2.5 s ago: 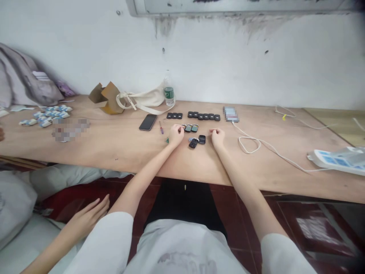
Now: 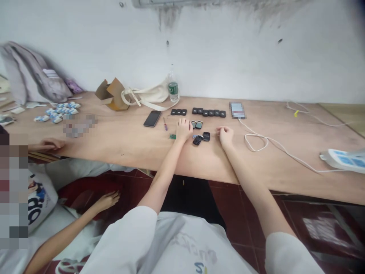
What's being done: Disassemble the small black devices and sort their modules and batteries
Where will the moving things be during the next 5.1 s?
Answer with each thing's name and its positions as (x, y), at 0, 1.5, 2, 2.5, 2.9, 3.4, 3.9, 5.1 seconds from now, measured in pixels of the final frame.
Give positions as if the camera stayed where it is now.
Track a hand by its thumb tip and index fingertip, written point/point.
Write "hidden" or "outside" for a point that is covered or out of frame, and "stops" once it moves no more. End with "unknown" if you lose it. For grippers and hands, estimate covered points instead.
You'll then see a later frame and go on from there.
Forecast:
pale blue rubber button pad: (194, 137) (194, 137) (194, 137) (194, 137) (194, 137) (194, 137) (194, 137) (209, 130)
left hand: (190, 123)/(190, 124) (189, 124)/(190, 125) (189, 127)/(192, 129) (195, 129)/(197, 127) (182, 129)/(183, 128) (179, 143)/(183, 136) (191, 138)/(197, 132) (197, 137)/(203, 133)
right hand: (222, 130)/(217, 129) (222, 130)/(217, 129) (219, 129)/(215, 130) (220, 130)/(215, 130) (217, 130)/(212, 130) (218, 131)/(213, 130) (208, 135)/(203, 135) (209, 130)/(209, 131)

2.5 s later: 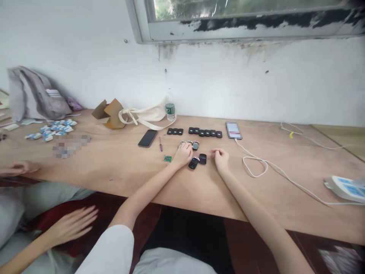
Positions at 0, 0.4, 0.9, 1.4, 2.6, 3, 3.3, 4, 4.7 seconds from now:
pale blue rubber button pad: (190, 159) (190, 159) (190, 159) (190, 159) (205, 153) stops
left hand: (191, 152)/(193, 149) (177, 151)/(178, 151) (174, 166)/(178, 159) (187, 160)/(193, 154) (193, 161)/(199, 156) (199, 165)/(198, 158) (199, 165)/(199, 160) (197, 161)/(198, 153) (197, 160)/(193, 155)
right hand: (217, 152)/(212, 152) (214, 153)/(208, 153) (214, 153)/(209, 152) (205, 158)/(199, 158) (205, 152)/(205, 154) (204, 154)/(204, 155) (205, 152)/(206, 154) (206, 153)/(205, 149) (207, 153)/(207, 150)

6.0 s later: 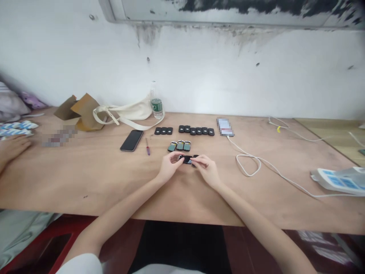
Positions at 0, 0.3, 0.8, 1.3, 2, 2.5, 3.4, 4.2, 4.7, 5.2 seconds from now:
black key fob shell with metal loop: (186, 160) (187, 161) (188, 161) (188, 162) (187, 162) (186, 162) (190, 172) (191, 179) stops
black key fob back cover: (196, 158) (196, 158) (196, 158) (196, 158) (196, 158) (196, 158) hidden (205, 155) stops
pale blue rubber button pad: (190, 161) (189, 163) (190, 163) (190, 163) (189, 163) (188, 164) (191, 173) (191, 182) stops
left hand: (185, 159)/(184, 155) (187, 161)/(188, 159) (189, 164)/(189, 160) (189, 164)/(187, 160) (190, 165)/(187, 161) (190, 164)/(188, 162) (193, 177)/(193, 167) (176, 161)/(176, 158) (170, 164)/(170, 161) (172, 163)/(171, 163)
right hand: (193, 162)/(190, 160) (192, 163)/(191, 163) (193, 161)/(193, 162) (193, 161)/(196, 162) (193, 163)/(192, 160) (191, 165)/(191, 162) (197, 161)/(192, 158) (203, 156)/(203, 148) (188, 157)/(187, 154) (180, 160)/(179, 153)

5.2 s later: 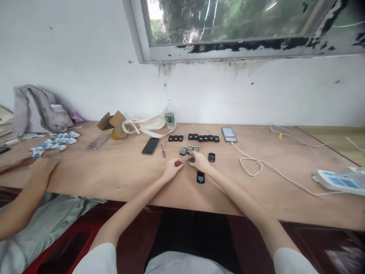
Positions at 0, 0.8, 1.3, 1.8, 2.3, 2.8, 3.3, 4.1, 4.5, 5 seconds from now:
black key fob shell with metal loop: (201, 177) (201, 177) (201, 177) (200, 177) (201, 171) stops
green circuit board: (191, 159) (200, 159) (199, 159) (198, 162) (197, 166) (198, 168) (199, 168) stops
left hand: (184, 164)/(183, 164) (200, 160)/(199, 157) (200, 159)/(196, 155) (194, 159)/(189, 155) (200, 168)/(200, 162) (201, 172)/(202, 161) (202, 174)/(202, 163) (197, 174)/(199, 165) (197, 172)/(200, 170) (197, 173)/(200, 170)
right hand: (190, 162)/(190, 156) (200, 161)/(203, 157) (199, 162)/(201, 159) (202, 169)/(201, 172) (205, 168)/(206, 169) (202, 171)/(201, 166) (204, 172)/(203, 167) (204, 172)/(203, 169) (204, 173)/(203, 170) (202, 172)/(200, 169)

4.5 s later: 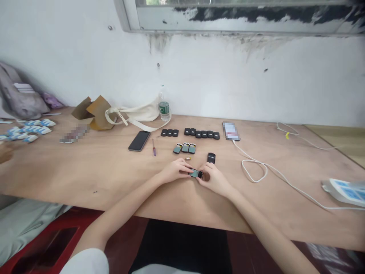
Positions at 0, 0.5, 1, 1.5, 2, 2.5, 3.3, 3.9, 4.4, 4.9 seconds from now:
small gold battery: (188, 159) (188, 159) (188, 159) (188, 159) (188, 159) (188, 159) (188, 159) (188, 159) (192, 160) (196, 163)
left hand: (191, 176)/(195, 173) (191, 177)/(195, 173) (191, 179)/(192, 169) (191, 176)/(193, 176) (191, 175)/(192, 176) (193, 177)/(196, 176) (194, 176)/(197, 177) (189, 160)/(191, 159) (193, 162)/(194, 161) (194, 167)/(198, 164)
right hand: (200, 177)/(199, 174) (197, 177)/(195, 173) (199, 177)/(193, 177) (199, 177)/(192, 177) (198, 176)/(197, 166) (198, 175)/(196, 170) (200, 175)/(197, 170) (201, 167)/(198, 166) (203, 159)/(201, 161) (198, 164)/(195, 164)

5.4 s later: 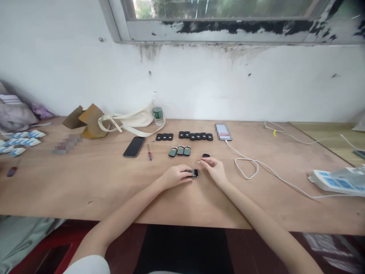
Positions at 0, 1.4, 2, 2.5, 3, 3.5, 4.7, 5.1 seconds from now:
black key fob shell with metal loop: (194, 174) (192, 172) (191, 170) (195, 156) (195, 151) stops
black key fob back cover: (206, 156) (206, 156) (206, 156) (206, 160) (208, 159) (199, 151) (174, 136) (175, 137)
green circuit board: (192, 174) (190, 171) (192, 163) (194, 157) (195, 152) stops
small gold battery: (200, 161) (194, 172) hidden hidden hidden hidden hidden hidden
left hand: (191, 180)/(193, 176) (190, 177)/(192, 176) (190, 175)/(192, 176) (198, 167)/(198, 157) (203, 161)/(205, 155) (197, 150)/(199, 149) (176, 139)/(177, 138) (176, 140)/(177, 134)
right hand: (200, 161)/(200, 160) (194, 167)/(190, 169) (193, 174)/(189, 164) (201, 161)/(202, 153) (203, 162)/(208, 147) (201, 165)/(209, 148) (206, 160)/(204, 155) (207, 160)/(204, 157)

